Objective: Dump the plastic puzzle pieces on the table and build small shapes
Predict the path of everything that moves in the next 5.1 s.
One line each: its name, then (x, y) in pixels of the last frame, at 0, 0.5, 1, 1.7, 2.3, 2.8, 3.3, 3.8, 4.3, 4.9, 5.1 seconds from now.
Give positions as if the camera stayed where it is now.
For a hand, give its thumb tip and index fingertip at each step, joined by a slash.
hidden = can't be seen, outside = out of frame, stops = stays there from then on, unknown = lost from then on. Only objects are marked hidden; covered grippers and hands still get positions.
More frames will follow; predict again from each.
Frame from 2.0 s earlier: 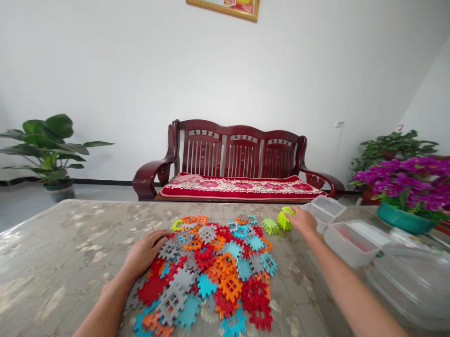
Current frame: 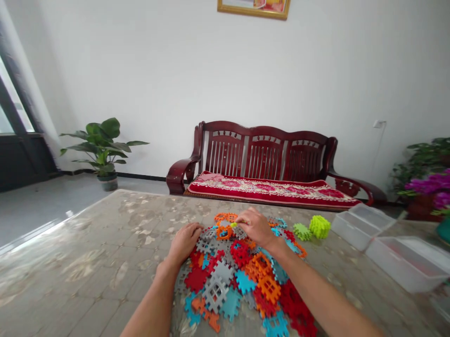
neon yellow-green frame piece: (233, 226) (256, 240) (260, 237) (319, 218) (320, 219) hidden hidden hidden hidden hidden hidden
stack of neon yellow-green pieces: (319, 227) (319, 227) (319, 227) (319, 227) (319, 227) (318, 222) (310, 215) stops
stack of light green pieces: (302, 231) (302, 231) (302, 231) (302, 231) (302, 231) (302, 231) (302, 231) (302, 231) (297, 225) (289, 218) (290, 218)
left hand: (200, 229)/(204, 231) (200, 229)/(203, 230) (199, 230)/(202, 230) (199, 230)/(200, 230) (199, 230)/(200, 229) (199, 230)/(200, 229) (199, 231)/(199, 230) (198, 226)/(199, 221) (199, 220)/(199, 214) (200, 220)/(199, 216) (199, 220)/(200, 217)
right hand: (237, 224)/(234, 225) (262, 248)/(254, 232) (264, 246)/(258, 229) (318, 220)/(326, 214) (317, 236)/(334, 227) (316, 231)/(329, 225) (311, 227)/(322, 218) (303, 239)/(314, 223) (297, 232)/(304, 220) (294, 224)/(298, 215) (303, 229)/(303, 221)

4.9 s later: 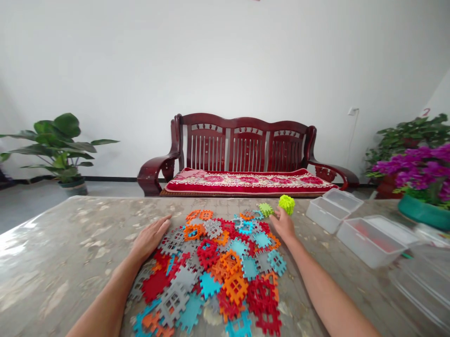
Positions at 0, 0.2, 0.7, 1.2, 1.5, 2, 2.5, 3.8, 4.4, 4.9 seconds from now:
light blue puzzle piece: hidden hidden hidden hidden hidden (259, 238) (271, 236) (291, 232) stops
left hand: (167, 221)/(170, 217) (168, 222)/(172, 218) (168, 228)/(174, 224) (169, 232)/(174, 226) (171, 236)/(176, 229) (171, 237)/(176, 232) (171, 238)/(175, 233) (170, 238)/(175, 233) (166, 233)/(170, 225) (184, 222)/(190, 215)
right hand: (271, 215)/(275, 206) (279, 219)/(280, 211) (277, 236)/(271, 230) (276, 232)/(271, 230) (274, 233)/(269, 230) (265, 240)/(263, 232) (278, 234)/(277, 234) (258, 231)/(253, 231) (241, 222)/(241, 216) (241, 221)/(238, 214)

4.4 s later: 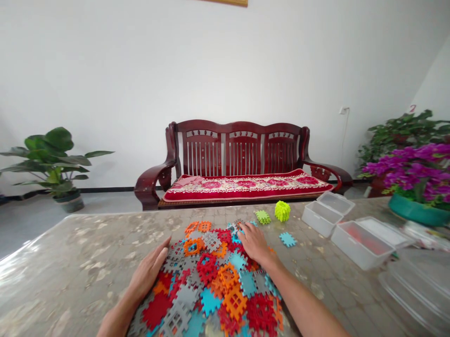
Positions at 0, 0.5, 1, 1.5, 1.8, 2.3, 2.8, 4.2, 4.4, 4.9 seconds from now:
light green puzzle piece: hidden hidden hidden hidden hidden (207, 227) (210, 225) (214, 225) (226, 214) (237, 218)
left hand: (166, 249)/(170, 239) (183, 237)/(189, 228) (193, 239)/(198, 230) (191, 235)/(195, 229) (179, 243)/(184, 238) stops
right hand: (240, 232)/(239, 225) (239, 231)/(236, 224) (231, 235)/(229, 228) (235, 239)/(232, 230) (233, 228)/(228, 223) (209, 233)/(206, 236) (213, 226)/(208, 227) (220, 222)/(216, 223) (234, 214)/(229, 213) (242, 221)/(239, 216)

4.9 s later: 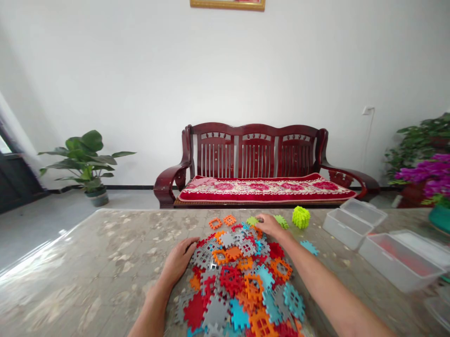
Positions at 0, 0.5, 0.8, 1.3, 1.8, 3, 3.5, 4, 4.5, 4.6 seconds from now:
light green puzzle piece: (252, 221) (251, 219) (250, 220) (251, 219) (251, 219) (253, 219) (262, 212) (276, 218) stops
right hand: (258, 225)/(255, 220) (252, 225)/(253, 218) (252, 227)/(252, 220) (255, 225)/(253, 221) (255, 227)/(253, 220) (257, 223)/(256, 219) (268, 220)/(268, 212) (281, 221)/(283, 215) (277, 225)/(279, 217) (279, 226)/(280, 218)

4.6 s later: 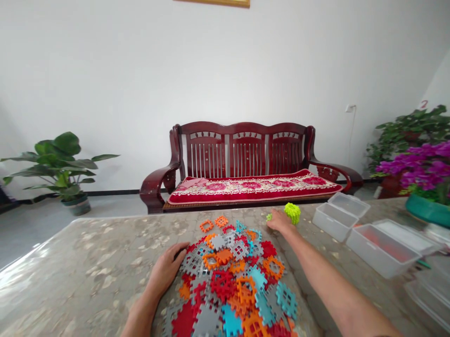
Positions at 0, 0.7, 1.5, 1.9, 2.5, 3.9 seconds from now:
pile of multicolored puzzle pieces: (227, 282) (227, 282) (227, 282) (227, 282) (229, 299) (227, 286)
left hand: (186, 251)/(190, 246) (186, 251)/(190, 246) (185, 254)/(190, 248) (186, 254)/(190, 248) (210, 303)/(209, 261) (204, 266)/(208, 251)
right hand: (271, 224)/(271, 215) (298, 242)/(301, 231) (299, 241)/(299, 232) (302, 245)/(300, 235) outside/(264, 297) (263, 240)/(260, 234)

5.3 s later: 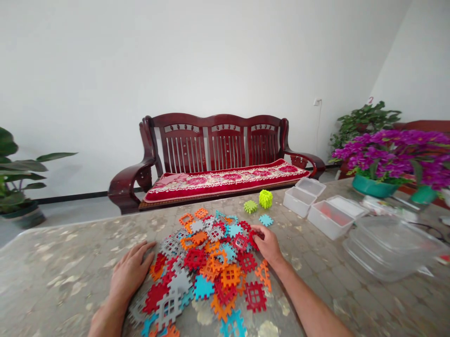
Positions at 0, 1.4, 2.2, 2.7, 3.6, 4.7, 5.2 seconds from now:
light blue puzzle piece: (266, 220) (263, 217) (264, 220) (267, 219) (268, 219) (270, 217) (274, 216)
right hand: (256, 237)/(249, 228) (267, 212)/(266, 213) (261, 222)/(267, 213) (267, 225)/(269, 219) (270, 223)/(272, 217) (272, 221)/(274, 215) (257, 222)/(253, 217)

